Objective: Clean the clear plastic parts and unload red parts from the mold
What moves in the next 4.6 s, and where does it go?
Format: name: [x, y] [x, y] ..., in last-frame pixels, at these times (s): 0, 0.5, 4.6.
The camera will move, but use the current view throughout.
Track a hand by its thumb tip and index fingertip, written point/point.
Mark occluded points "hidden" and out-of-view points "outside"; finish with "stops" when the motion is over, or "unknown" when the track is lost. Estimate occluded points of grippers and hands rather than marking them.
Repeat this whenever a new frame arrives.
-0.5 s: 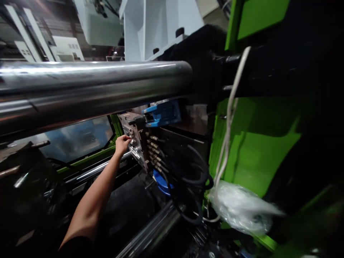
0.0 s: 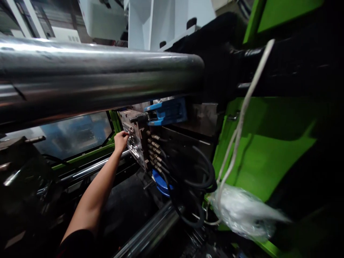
white wiping cloth: [130, 138] [126, 146] hidden
left hand: [130, 135]/[129, 136] [127, 146]/[125, 145] unknown

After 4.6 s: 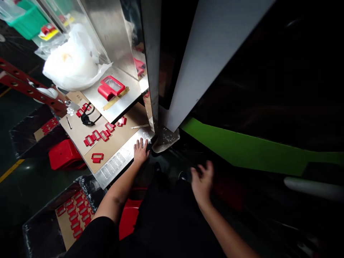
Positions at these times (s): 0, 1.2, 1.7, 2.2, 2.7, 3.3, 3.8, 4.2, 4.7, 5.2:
clear rectangular plastic part: hidden [160, 149] [200, 183] outside hidden hidden hidden hidden hidden hidden
left hand: [149, 151]/[146, 140] [145, 148]/[145, 140] [147, 146]/[146, 143] [268, 257]/[260, 254] unknown
right hand: [191, 164]/[204, 160] [161, 149]/[160, 151] [205, 193]/[205, 195] outside unknown

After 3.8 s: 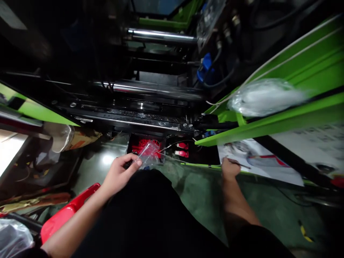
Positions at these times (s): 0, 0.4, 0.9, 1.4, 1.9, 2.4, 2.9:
clear rectangular plastic part: [147, 154] [147, 162] [145, 173] [141, 176] [145, 174] stops
thin metal rod with white tip: [226, 173] [194, 197] [176, 204] [175, 200] [179, 197] [182, 188] [181, 186]
left hand: [140, 162]/[139, 166] [140, 170]/[140, 172] [140, 184]/[141, 183] [134, 174]/[135, 175] [140, 171]/[140, 178] [141, 165]/[143, 168] [141, 161]/[143, 166]

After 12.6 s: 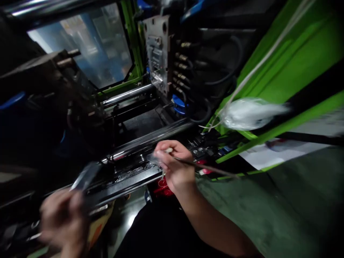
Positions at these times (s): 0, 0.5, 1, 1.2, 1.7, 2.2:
clear rectangular plastic part: hidden [141, 171] [116, 155] [96, 158] [134, 185] [137, 180]
thin metal rod with white tip: [203, 166] [179, 236] [167, 224] [159, 212] [202, 197] [202, 187]
right hand: [159, 152]/[164, 150] [152, 178]/[145, 177] [128, 193]/[126, 192] [121, 198]/[121, 193] [146, 173]/[158, 164] [161, 173]/[164, 160]

